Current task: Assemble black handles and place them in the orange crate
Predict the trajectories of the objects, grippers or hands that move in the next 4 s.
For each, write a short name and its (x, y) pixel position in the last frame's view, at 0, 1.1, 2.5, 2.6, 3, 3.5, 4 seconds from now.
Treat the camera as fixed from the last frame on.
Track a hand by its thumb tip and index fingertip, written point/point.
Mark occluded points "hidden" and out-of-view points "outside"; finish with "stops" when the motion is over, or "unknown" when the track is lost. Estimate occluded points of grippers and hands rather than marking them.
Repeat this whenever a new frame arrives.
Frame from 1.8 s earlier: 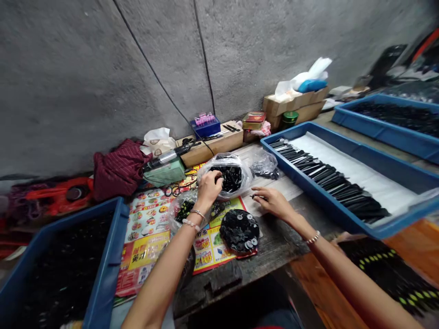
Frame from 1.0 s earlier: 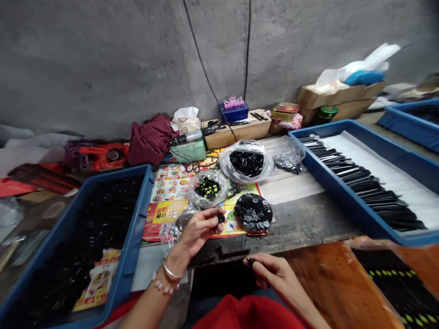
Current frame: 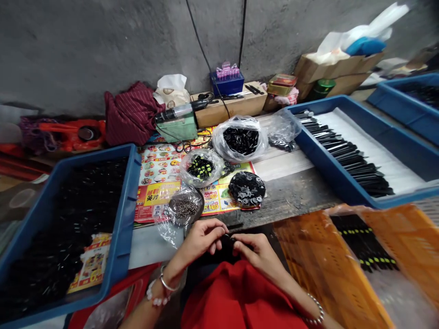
black plastic handle: (232, 240) (232, 248) (219, 186) (219, 187) (217, 188) (221, 249) (222, 254)
left hand: (227, 229)/(227, 235) (224, 249)/(232, 241) (194, 169)/(196, 158) (194, 166)/(197, 153) (182, 173)/(185, 169) (182, 217)/(188, 214) (181, 215)/(185, 212)
right hand: (233, 242)/(231, 255) (234, 247)/(231, 260) (220, 186)/(219, 189) (220, 186)/(220, 190) (219, 188)/(217, 191) (222, 249)/(219, 256) (223, 258)/(218, 255)

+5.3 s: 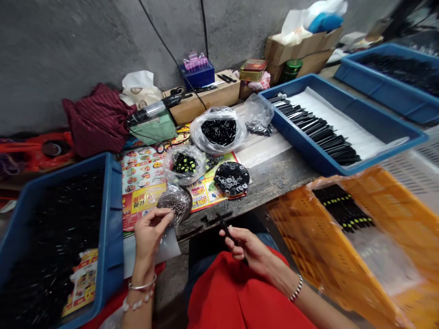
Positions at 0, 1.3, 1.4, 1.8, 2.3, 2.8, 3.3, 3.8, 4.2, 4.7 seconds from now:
black plastic handle: (230, 233) (221, 234) (222, 234) (224, 234) (225, 236) (225, 238) (222, 236) (222, 239) stops
left hand: (173, 214)/(171, 213) (213, 232)/(214, 227) (212, 232)/(214, 227) (216, 232)/(216, 229) (219, 236)/(219, 235) (222, 238)/(222, 238) (225, 242)/(216, 227) (222, 245)/(213, 233) (223, 244)/(215, 233) (223, 245)/(217, 235)
right hand: (228, 229)/(221, 236) (222, 236)/(215, 241) (222, 236)/(215, 241) (225, 236)/(217, 240) (225, 237)/(217, 241) (225, 239)/(222, 251) (226, 243)/(223, 254) (224, 244)/(223, 258) (225, 245)/(224, 259) (226, 246)/(226, 261)

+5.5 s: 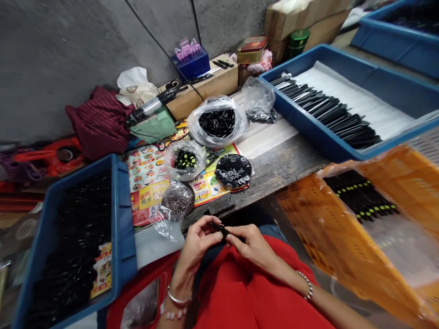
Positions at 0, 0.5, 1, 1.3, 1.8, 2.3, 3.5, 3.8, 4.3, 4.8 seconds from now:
black plastic handle: (224, 232) (226, 235) (226, 235) (227, 235) (226, 237) (226, 238) (233, 245) (227, 236) (225, 243) (225, 242)
left hand: (224, 236)/(219, 224) (227, 239)/(220, 229) (225, 239)/(220, 229) (226, 237)/(221, 229) (226, 240)/(222, 227) (223, 236)/(224, 233) (226, 241)/(227, 239) (217, 231)/(219, 231) (218, 241)/(220, 239) (219, 236)/(220, 233)
right hand: (227, 236)/(226, 249) (228, 240)/(226, 253) (227, 240)/(228, 255) (227, 240)/(226, 254) (228, 242)/(227, 256) (225, 241)/(227, 250) (228, 241)/(236, 256) (224, 243)/(223, 247) (226, 252)/(229, 262) (228, 251)/(228, 258)

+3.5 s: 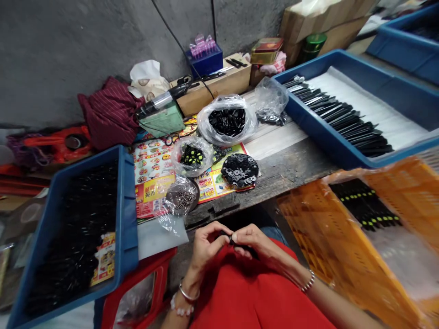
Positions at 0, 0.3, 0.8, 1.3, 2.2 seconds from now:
black plastic handle: (237, 243) (231, 233) (229, 240) (228, 239) (234, 253)
left hand: (230, 238)/(231, 236) (222, 228)/(223, 228) (222, 237)/(224, 236) (223, 233)/(224, 230) (228, 250)/(234, 247)
right hand: (232, 238)/(239, 254) (228, 240)/(226, 244) (229, 249)/(232, 260) (231, 248)/(231, 255) (240, 262)/(240, 269)

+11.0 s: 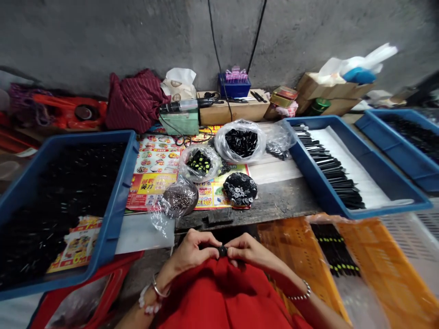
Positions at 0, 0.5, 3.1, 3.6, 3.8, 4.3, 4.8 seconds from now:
black plastic handle: (224, 251) (223, 249) (214, 259) (211, 259) (212, 260) (218, 247) (230, 251)
left hand: (218, 251)/(222, 249) (217, 248)/(221, 245) (221, 248)/(220, 240) (219, 242)/(218, 235) (220, 241)/(219, 231) (220, 235)/(218, 227) (225, 236)/(224, 234)
right hand: (225, 251)/(230, 266) (222, 250)/(221, 261) unknown

